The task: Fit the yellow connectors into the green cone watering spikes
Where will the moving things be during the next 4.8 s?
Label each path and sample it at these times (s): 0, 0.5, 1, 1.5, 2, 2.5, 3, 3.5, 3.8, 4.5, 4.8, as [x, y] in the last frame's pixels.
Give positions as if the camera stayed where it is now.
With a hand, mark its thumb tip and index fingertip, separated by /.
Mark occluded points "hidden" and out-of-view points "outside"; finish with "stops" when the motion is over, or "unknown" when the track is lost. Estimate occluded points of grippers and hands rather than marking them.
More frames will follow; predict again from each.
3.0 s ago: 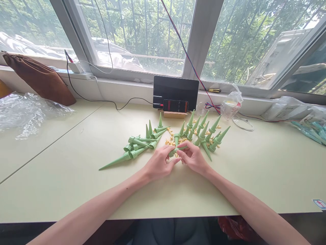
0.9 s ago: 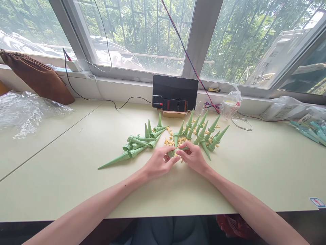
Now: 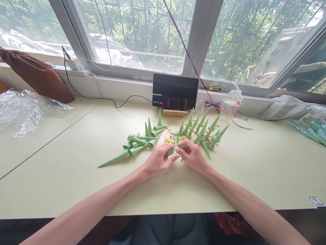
right hand: [176, 149]/[179, 149] [177, 150]/[181, 151] [177, 150]/[180, 151] [177, 151]/[178, 149] [176, 151]/[181, 151] [176, 150]/[180, 151] [177, 151]/[179, 149] [177, 150]/[178, 149] [178, 150]/[179, 149] [181, 147]/[179, 144] [181, 145]/[178, 141]

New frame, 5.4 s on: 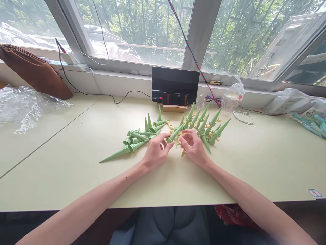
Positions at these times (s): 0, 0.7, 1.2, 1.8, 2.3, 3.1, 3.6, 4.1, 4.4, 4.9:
green cone watering spike: [174, 135] [175, 137] [175, 138] [176, 139] [175, 139] [175, 138] [175, 139] [175, 140] [174, 140] [167, 136]
left hand: [174, 143]/[174, 137] [176, 144]/[177, 140] [176, 146]/[177, 142] [174, 145]/[178, 141] [176, 145]/[180, 143] [176, 145]/[179, 146] [179, 147]/[178, 152] [178, 148]/[178, 153] [177, 146]/[179, 147] [169, 140]/[168, 135]
right hand: [181, 139]/[182, 134] [177, 143]/[177, 145] [177, 144]/[177, 145] [177, 144]/[176, 146] [177, 144]/[176, 146] [175, 147]/[177, 147] [175, 148]/[179, 151] [175, 150]/[179, 153] [175, 148]/[178, 150] [179, 140]/[178, 141]

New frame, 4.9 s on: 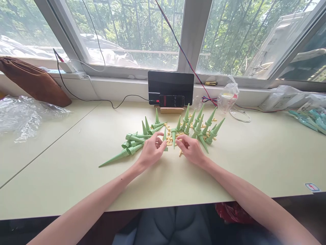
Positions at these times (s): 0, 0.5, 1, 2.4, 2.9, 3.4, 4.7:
green cone watering spike: [165, 138] [161, 148] [157, 147] stops
left hand: [167, 142]/[166, 137] [162, 148]/[163, 143] [164, 138]/[163, 142] [178, 168]/[167, 172] stops
right hand: [177, 142]/[176, 143] [179, 140]/[179, 144] [179, 140]/[181, 144] [177, 152]/[176, 154] [176, 154]/[175, 155] [177, 152]/[176, 152] [178, 152]/[174, 153]

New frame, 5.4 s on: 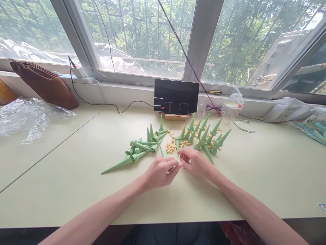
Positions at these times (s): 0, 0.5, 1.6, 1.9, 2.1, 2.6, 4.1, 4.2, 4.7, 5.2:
small yellow connector: hidden [179, 155] [177, 151] [179, 149] [180, 149] hidden hidden hidden hidden hidden
left hand: [179, 165]/[173, 174] [178, 159]/[177, 161] [173, 151]/[172, 153] [165, 147]/[165, 145] [166, 150]/[166, 148] [169, 154]/[171, 155] [176, 155]/[177, 154] [176, 156]/[177, 156] [176, 156]/[174, 158] [175, 153]/[177, 152]
right hand: [183, 160]/[177, 157] [182, 155]/[179, 155] [181, 153]/[180, 154] [183, 151]/[181, 152] [183, 150]/[181, 151] [183, 155]/[182, 159] [183, 154]/[181, 157] [182, 154]/[181, 157] [183, 154]/[181, 158] [183, 149]/[181, 151]

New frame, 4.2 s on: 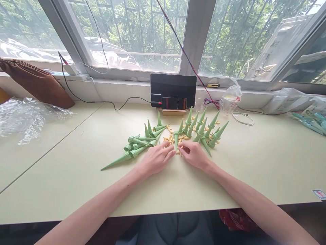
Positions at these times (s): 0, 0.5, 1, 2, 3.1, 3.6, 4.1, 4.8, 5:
green cone watering spike: hidden hidden hidden [165, 156] [164, 152] [166, 149] [167, 145] stops
left hand: [174, 151]/[175, 151] [174, 151]/[173, 153] [173, 147]/[175, 147] [176, 152]/[175, 155] [174, 151]/[168, 154] [174, 154]/[170, 149] [172, 151]/[172, 140] stops
right hand: [180, 148]/[179, 152] [181, 148]/[179, 152] [181, 144]/[179, 146] [180, 145]/[177, 145] [181, 143]/[183, 151] [182, 142]/[179, 144] stops

